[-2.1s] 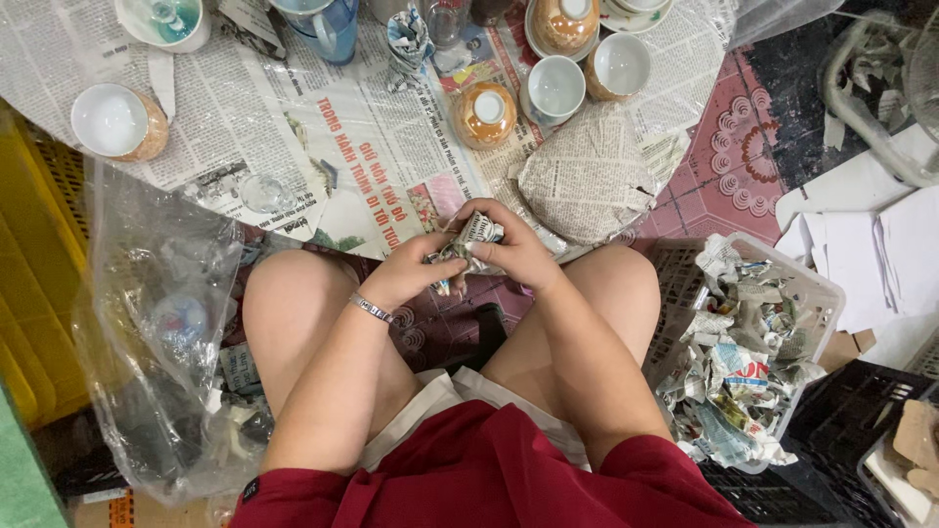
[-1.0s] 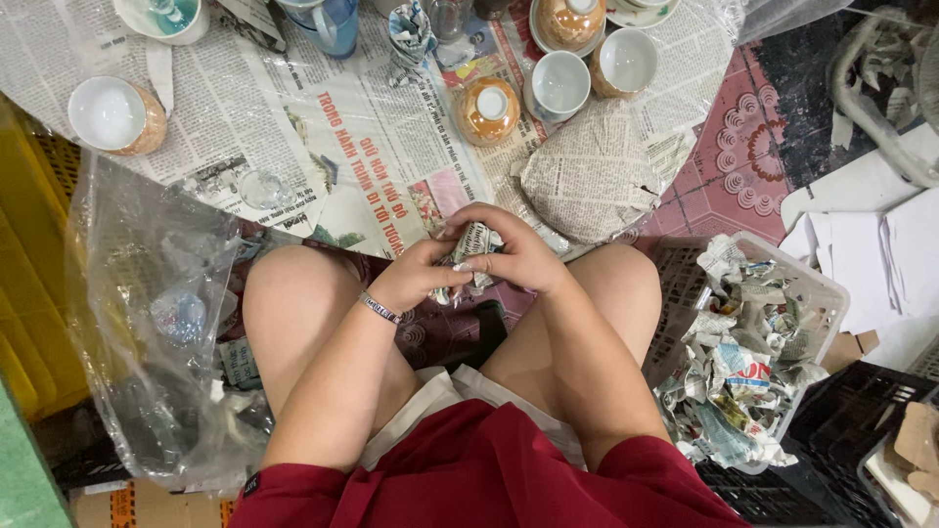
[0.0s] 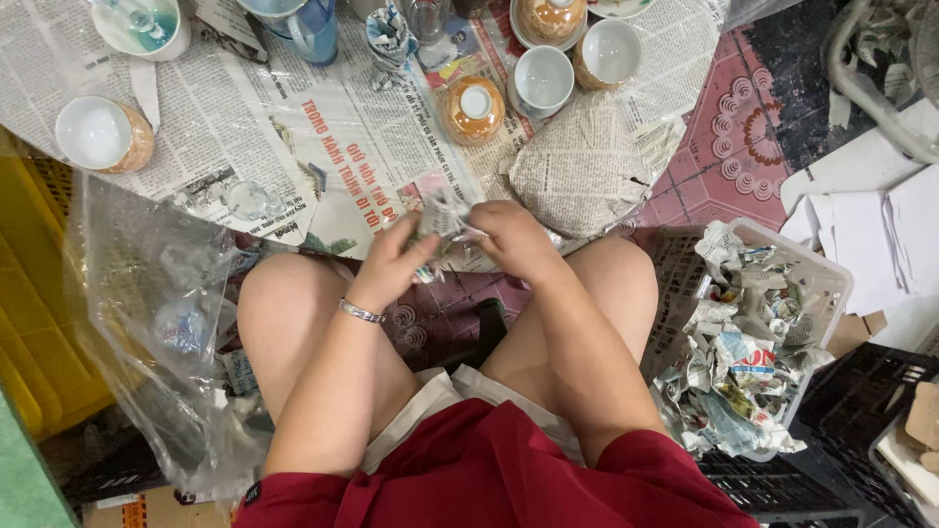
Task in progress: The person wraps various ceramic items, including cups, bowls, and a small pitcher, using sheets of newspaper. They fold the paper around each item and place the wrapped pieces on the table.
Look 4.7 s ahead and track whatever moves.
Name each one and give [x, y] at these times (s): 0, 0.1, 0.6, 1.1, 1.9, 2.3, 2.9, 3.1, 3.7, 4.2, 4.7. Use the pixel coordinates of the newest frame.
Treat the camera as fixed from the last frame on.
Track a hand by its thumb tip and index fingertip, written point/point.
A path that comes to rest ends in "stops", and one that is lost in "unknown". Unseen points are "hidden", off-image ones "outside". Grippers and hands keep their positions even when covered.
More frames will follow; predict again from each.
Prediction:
small newspaper-wrapped item: [437, 227] [402, 215] [442, 232] [450, 245] [465, 234] [460, 250] [464, 250] [467, 254] [459, 249] [475, 237] [458, 234]
left hand: [432, 238]/[431, 220] [399, 221]/[408, 202] [442, 252]/[431, 225] [465, 260]/[455, 222] [468, 260]/[455, 224] [470, 269]/[455, 241] [468, 273]/[468, 241] [467, 277]/[465, 266] [465, 268]/[449, 234] [472, 260]/[470, 222] [463, 247]/[450, 233]
right hand: [473, 241]/[468, 229] [468, 250]/[458, 236] [467, 267]/[466, 201] [464, 225]/[467, 214] [463, 216]/[474, 191] [458, 231]/[461, 228] [469, 231]/[462, 209] [469, 238]/[461, 200] [476, 208]/[476, 185] [481, 201]/[496, 178] [471, 210]/[479, 186]

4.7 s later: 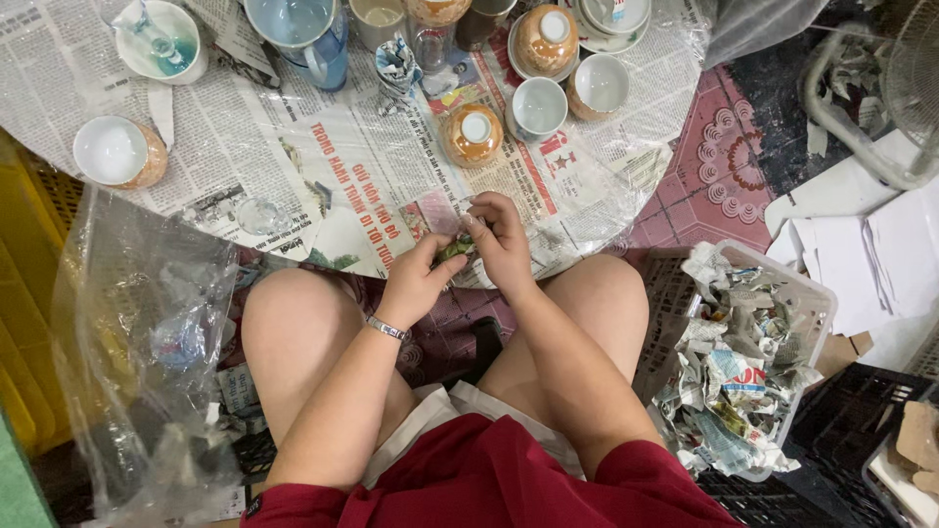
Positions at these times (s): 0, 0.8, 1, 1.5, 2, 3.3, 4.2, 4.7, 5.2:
small newspaper-wrapped item: [456, 248] [449, 232] [453, 239] [458, 254] [454, 246] [430, 164] [435, 110] stops
left hand: [461, 260]/[449, 248] [435, 238]/[442, 232] [435, 241]/[445, 233] [450, 259]/[440, 209] [443, 246]/[452, 218] [427, 209]/[395, 182] [452, 223]/[450, 199] [466, 176]/[471, 168] [470, 165]/[474, 148]
right hand: [469, 225]/[476, 202] [465, 230]/[473, 197] [466, 236]/[468, 218] [470, 252]/[465, 247] [466, 241]/[462, 228] [441, 148]/[442, 126] [493, 74]/[507, 64] outside outside

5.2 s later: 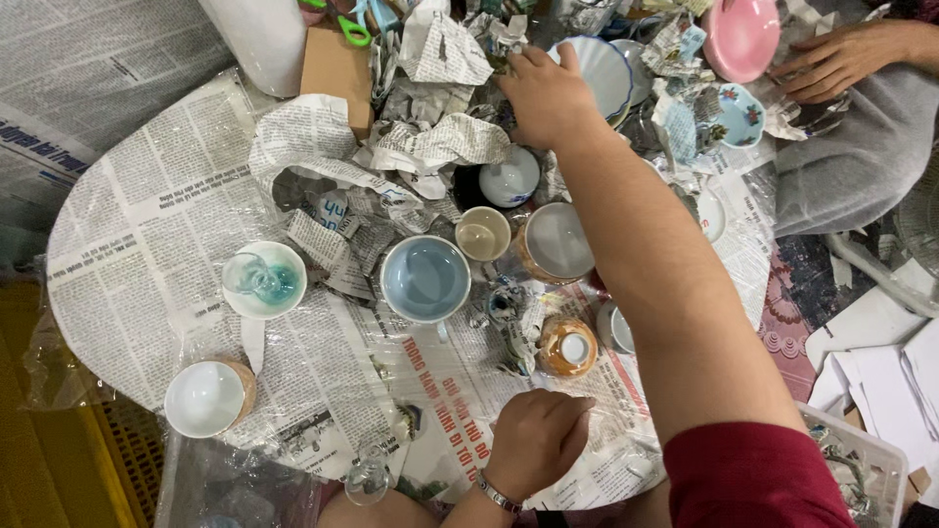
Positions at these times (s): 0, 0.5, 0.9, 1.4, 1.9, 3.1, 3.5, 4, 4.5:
newspaper sheet with dark teal patch: hidden hidden [578, 90] [556, 455] [581, 413] [554, 406] [589, 425] [588, 454] [515, 485]
newspaper scrap with light blue patch: hidden hidden hidden hidden hidden [529, 417] [646, 377] [636, 430] outside
left hand: [584, 422]/[587, 405] [587, 424]/[591, 409] [583, 417]/[584, 392] [569, 483]/[523, 399] outside/[511, 442] [515, 468]/[527, 422] outside/[546, 416] [574, 498]/[542, 425] [471, 503]/[492, 460]
right hand: [520, 135]/[506, 83] [513, 103]/[507, 80] [642, 107]/[667, 82] [618, 500]/[607, 475] [603, 468]/[616, 401] outside/[574, 439] [629, 441]/[612, 410] [705, 443]/[723, 396] outside

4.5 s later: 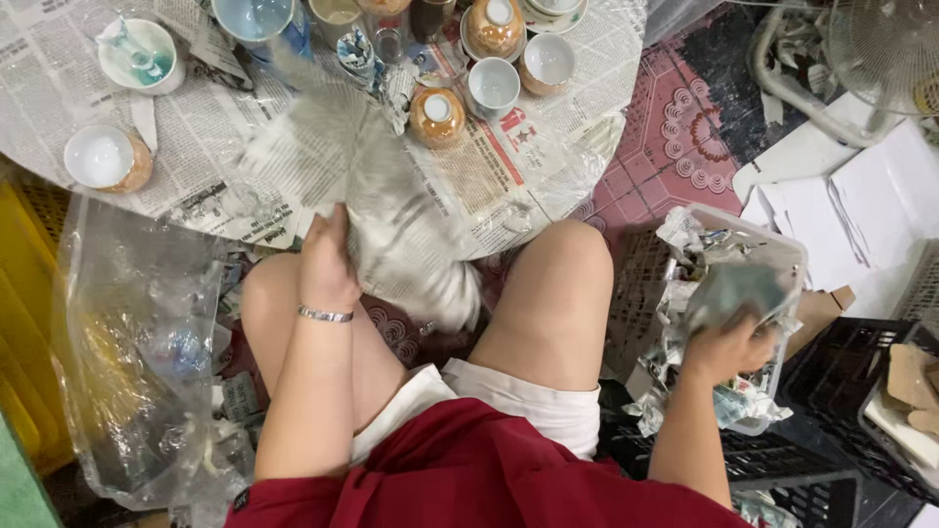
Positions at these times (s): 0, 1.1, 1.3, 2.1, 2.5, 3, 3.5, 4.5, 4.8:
newspaper sheet with dark teal patch: [379, 205] [390, 211] [406, 221] [391, 221] [420, 223] [408, 216] [400, 205] [392, 183] [392, 183]
newspaper scrap with light blue patch: [738, 293] [691, 331] stops
brown footed ceramic cup: [431, 18] [431, 18] [431, 18] [431, 18] [431, 18] [431, 18] [431, 18] [494, 57] [440, 234]
left hand: [333, 209]/[358, 185] [376, 219]/[394, 172] [367, 219]/[380, 173] [391, 214]/[372, 177] [450, 253]/[423, 194] [442, 272]/[446, 213] [447, 254]/[432, 197] [436, 232]/[442, 204] [449, 251]/[441, 205]
right hand: [734, 312]/[748, 308] [406, 232]/[439, 176] [432, 230]/[450, 181] [431, 222]/[438, 220] [466, 187]/[468, 205] [453, 164]/[461, 167] [462, 57]/[469, 29] [507, 93]/[516, 93] [464, 260]/[458, 249]

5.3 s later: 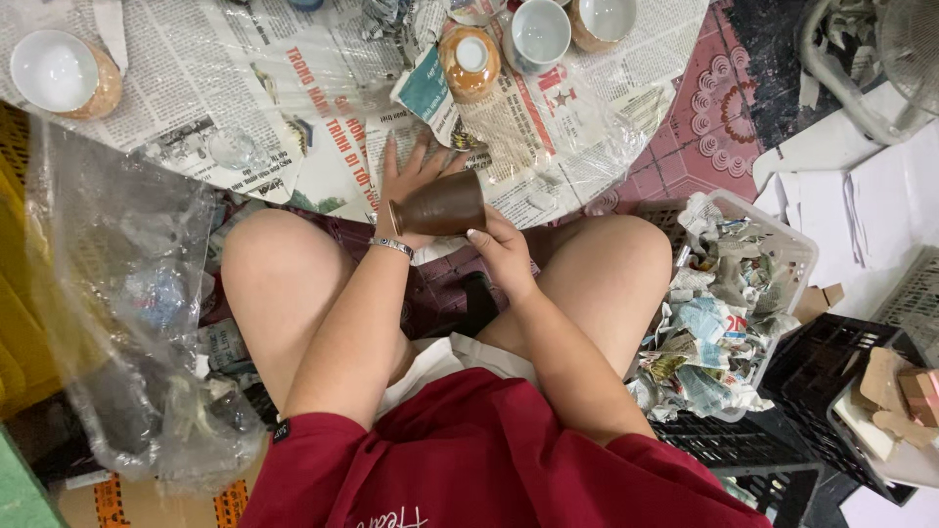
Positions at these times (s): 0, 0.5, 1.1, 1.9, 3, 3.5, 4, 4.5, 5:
newspaper sheet with dark teal patch: [433, 147] [419, 148] [416, 153] [397, 141] [398, 132] stops
brown footed ceramic cup: [442, 205] [438, 212] [426, 208] [393, 274] [456, 215] [411, 227] [401, 244] [397, 248] [384, 234]
left hand: [459, 201]/[462, 152] [442, 177]/[448, 149] [382, 143]/[406, 129] [453, 227]/[411, 145] [433, 191]/[414, 137] [432, 186]/[416, 136] [427, 190]/[416, 141] [418, 183]/[417, 141] [419, 184]/[418, 143]
right hand: [469, 235]/[461, 220] [470, 232]/[463, 228] [462, 236]/[459, 227] [435, 281]/[429, 284] [496, 242]/[476, 223] [449, 251]/[437, 242] [440, 263]/[429, 252] [436, 272]/[426, 254] [426, 257]/[419, 248]

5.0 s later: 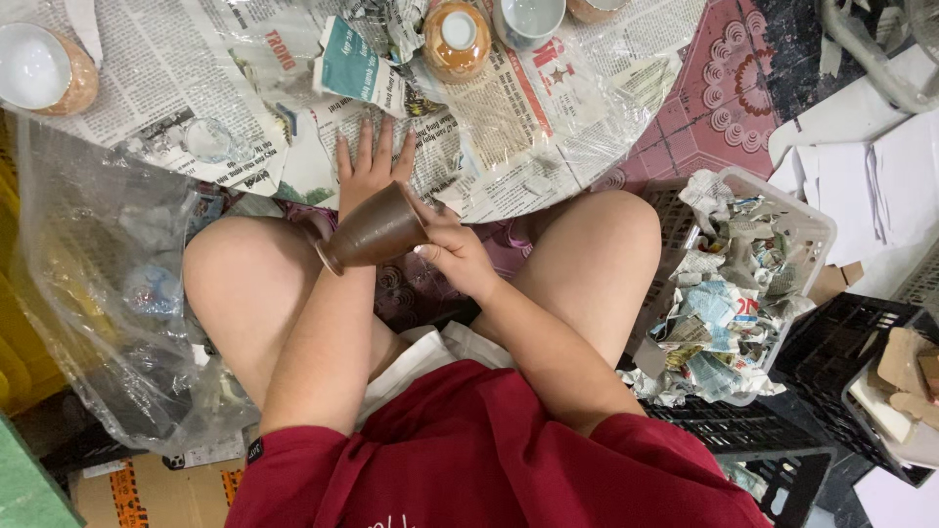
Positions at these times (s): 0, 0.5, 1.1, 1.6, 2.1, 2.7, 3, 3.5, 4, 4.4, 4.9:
newspaper sheet with dark teal patch: [389, 117] [389, 117] [371, 135] [369, 131] [373, 127] [361, 129] [363, 129] [384, 138] [405, 136] stops
brown footed ceramic cup: [376, 230] [427, 191] [429, 190] [427, 191] [428, 204] [431, 192] [429, 190] [431, 187] [429, 189] [433, 186] [435, 185]
left hand: [412, 176]/[410, 133] [436, 233]/[407, 133] [389, 224]/[377, 137] [368, 167]/[370, 131] [389, 158]/[372, 120] [429, 237]/[444, 189] [429, 225]/[424, 176] [426, 227]/[420, 160] [431, 226]/[420, 159] [428, 216]/[416, 168] [421, 206]/[406, 179]
right hand: [419, 253]/[413, 243] [461, 222]/[454, 210] [464, 213]/[467, 206] [466, 212]/[467, 202] [467, 208]/[470, 204] [467, 200]/[476, 211] [456, 215]/[461, 190] [458, 211]/[464, 200] [457, 208]/[476, 209] stops

